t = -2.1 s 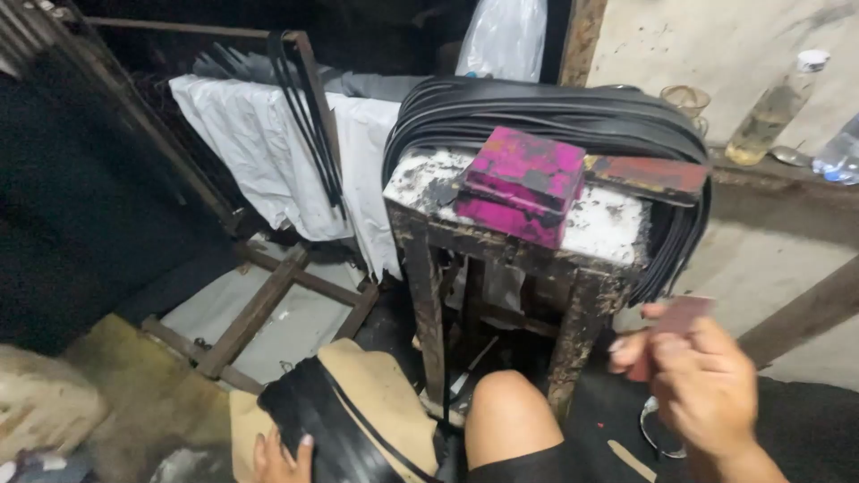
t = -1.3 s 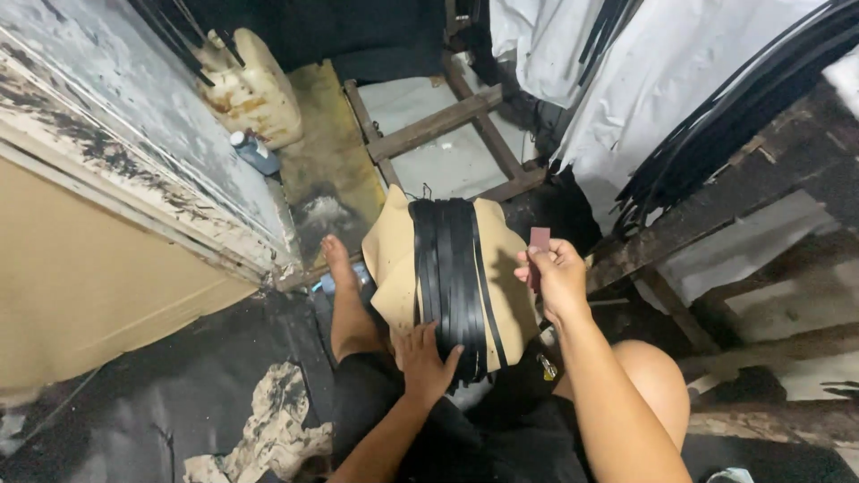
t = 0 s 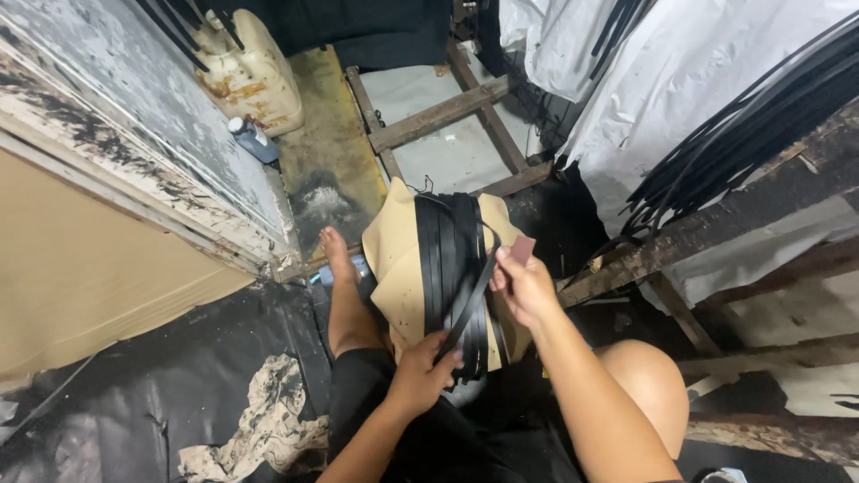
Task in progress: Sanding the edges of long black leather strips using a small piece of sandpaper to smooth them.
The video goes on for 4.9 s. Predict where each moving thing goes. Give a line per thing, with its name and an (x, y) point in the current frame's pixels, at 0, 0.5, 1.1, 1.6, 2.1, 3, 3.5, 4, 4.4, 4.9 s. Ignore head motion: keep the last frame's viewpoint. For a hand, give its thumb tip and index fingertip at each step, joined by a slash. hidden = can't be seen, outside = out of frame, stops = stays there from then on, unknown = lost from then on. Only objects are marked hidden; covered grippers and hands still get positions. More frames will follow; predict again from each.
small reddish sandpaper piece: (519, 254) (508, 261) (562, 239) (569, 234) (565, 227) (466, 285) (461, 320) (462, 311) (425, 382) (447, 341)
long black leather strip: (471, 303) (468, 295) (498, 288) (505, 297) (490, 310) (421, 280) (467, 288) (453, 326) (447, 323) (458, 308)
left hand: (457, 350)/(458, 337) (438, 344)/(446, 319) (437, 367)/(451, 338) (427, 392)/(439, 371) (419, 443)/(432, 414) (417, 320)/(410, 284) (448, 345)/(461, 287) (439, 362)/(462, 301) (429, 362)/(455, 306) (449, 340)/(457, 304)
right hand: (498, 251)/(493, 256) (478, 266)/(477, 261) (540, 235)/(530, 235) (551, 229)/(542, 229) (545, 218)/(537, 219) (476, 311)/(463, 279) (479, 344)/(461, 325) (492, 327)/(470, 313) (454, 391)/(429, 379) (478, 356)/(452, 341)

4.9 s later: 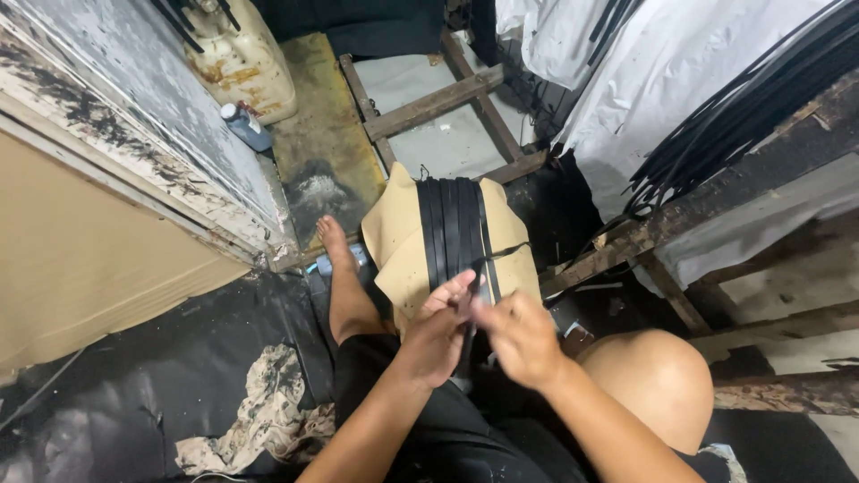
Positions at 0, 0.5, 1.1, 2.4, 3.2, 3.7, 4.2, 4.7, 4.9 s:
small reddish sandpaper piece: (470, 309) (492, 282) (484, 282) (477, 276) (466, 283) (471, 285) (466, 302) (462, 292) (449, 336)
long black leather strip: (476, 279) (479, 306) (473, 307) (466, 310) (463, 319) (459, 314) (455, 319) (460, 319) (458, 307)
left hand: (469, 309)/(474, 276) (469, 334)/(481, 289) (466, 330)/(471, 293) (462, 334)/(465, 294) (452, 314)/(453, 300) (452, 332)/(458, 293) (453, 334)/(462, 291) (450, 319)/(454, 303) (451, 326)/(457, 287)
right hand: (499, 323)/(475, 308) (504, 289)/(496, 278) (505, 296)/(490, 278) (498, 290)/(484, 275) (482, 301)/(471, 274) (491, 299)/(479, 279) (486, 308)/(466, 296) (486, 306)/(470, 286) (476, 330)/(455, 319)

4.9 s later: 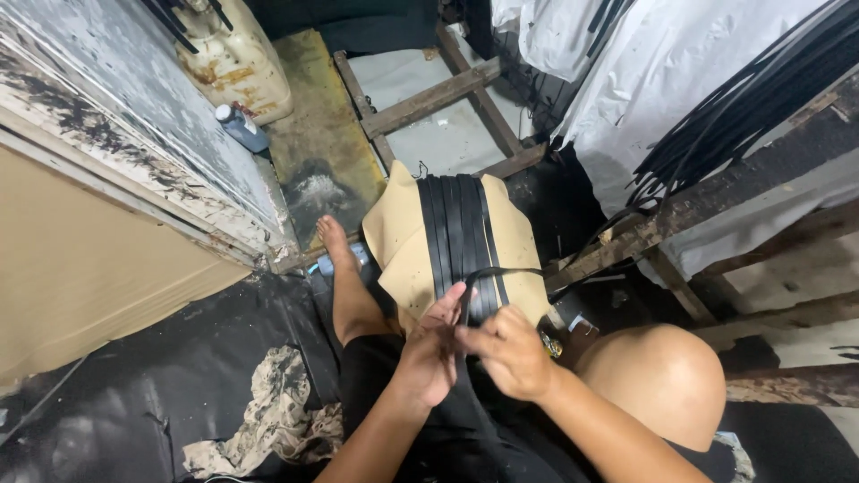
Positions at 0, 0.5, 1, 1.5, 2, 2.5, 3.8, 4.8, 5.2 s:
small reddish sandpaper piece: (458, 339) (466, 327) (472, 309) (466, 292) (459, 329) (477, 292) (458, 326) (496, 279) (513, 260)
long black leather strip: (464, 309) (466, 306) (461, 318) (469, 320) (458, 306) (463, 314) (463, 306) (474, 323) (478, 307)
left hand: (458, 328)/(463, 287) (462, 333)/(464, 293) (460, 341)/(463, 294) (460, 318)/(458, 306) (446, 317)/(458, 285) (460, 334)/(462, 289) (457, 329)/(457, 308) (466, 340)/(468, 323) (470, 333)/(478, 289)
right hand: (485, 332)/(463, 322) (484, 335)/(465, 324) (480, 319)/(457, 315) (492, 306)/(474, 287) (474, 335)/(455, 325) (501, 305)/(479, 290) (488, 327)/(462, 319) (504, 288)/(491, 269) (523, 276)/(520, 250)

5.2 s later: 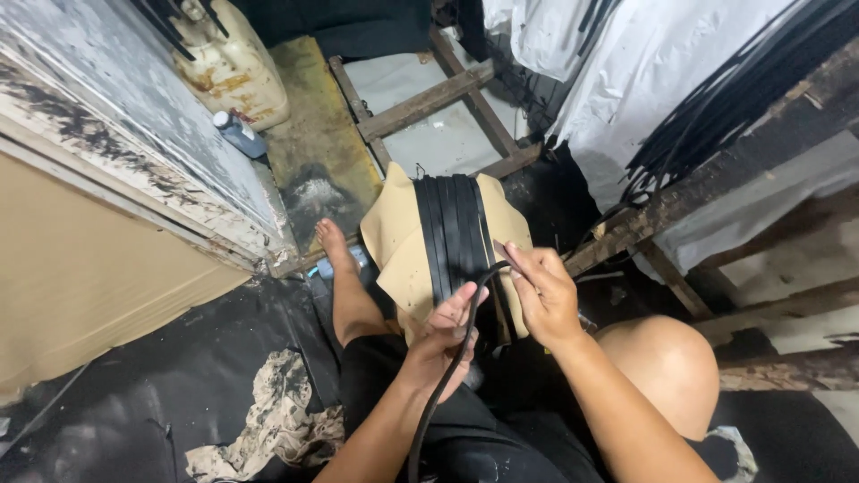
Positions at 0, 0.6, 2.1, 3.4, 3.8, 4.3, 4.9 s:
small reddish sandpaper piece: (507, 256) (478, 288) (451, 335) (468, 289) (461, 311) (473, 285) (463, 293)
long black leather strip: (474, 303) (468, 311) (460, 305) (463, 315) (459, 303) (462, 315) (455, 319)
left hand: (466, 329)/(475, 287) (463, 328)/(473, 281) (453, 326)/(460, 286) (458, 316)/(459, 303) (458, 332)/(458, 288) (454, 339)/(461, 291) (451, 314)/(451, 301)
right hand: (518, 272)/(514, 246) (502, 297)/(488, 281) (473, 339)/(453, 331) (493, 300)/(475, 283) (487, 322)/(461, 310) (500, 299)/(484, 280) (490, 309)/(471, 288)

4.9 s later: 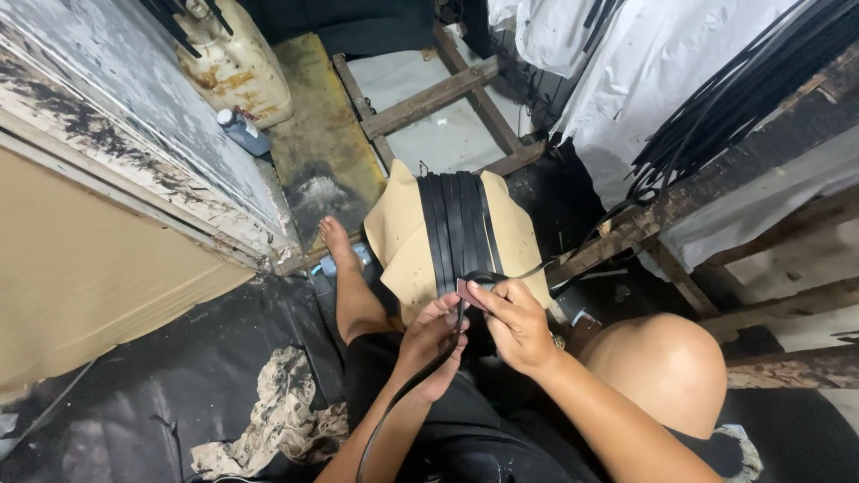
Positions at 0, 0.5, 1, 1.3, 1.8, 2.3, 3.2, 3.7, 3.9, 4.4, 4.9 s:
small reddish sandpaper piece: (468, 291) (456, 328) (461, 332) (477, 282) (468, 295) (470, 321) (471, 284) (458, 331) (482, 289) (474, 307) (477, 306)
long black leather strip: (460, 318) (460, 307) (463, 302) (470, 311) (463, 321) (463, 310) (468, 317) (453, 356) (458, 355) (456, 363) (451, 374)
left hand: (456, 313)/(456, 299) (455, 324)/(461, 282) (459, 334)/(463, 284) (466, 319)/(470, 288) (464, 328)/(466, 284) (472, 342)/(462, 288) (465, 314)/(462, 302) (460, 327)/(462, 285) (464, 337)/(466, 286) stops
right hand: (496, 307)/(476, 286) (488, 331)/(458, 324) (476, 335)/(457, 329) (502, 297)/(486, 275) (500, 305)/(481, 294) (500, 322)/(470, 317) (490, 302)/(478, 279) (482, 333)/(462, 323) (510, 298)/(488, 285) (502, 308)/(478, 295) (504, 307)/(484, 295)

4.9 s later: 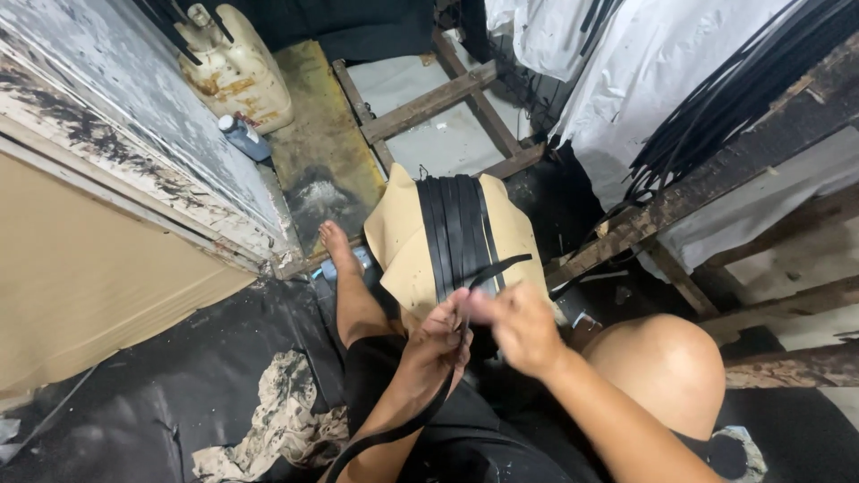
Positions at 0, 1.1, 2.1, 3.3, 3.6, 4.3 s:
small reddish sandpaper piece: (474, 307) (477, 289) (486, 283) (471, 310) stops
long black leather strip: (450, 376) (453, 384) (440, 392) (423, 398) (417, 406) (406, 396)
right hand: (502, 308)/(480, 296) (501, 297)/(481, 282) (509, 290)/(493, 273) (494, 311)/(464, 305) (501, 317)/(473, 303) (500, 317)/(474, 301)

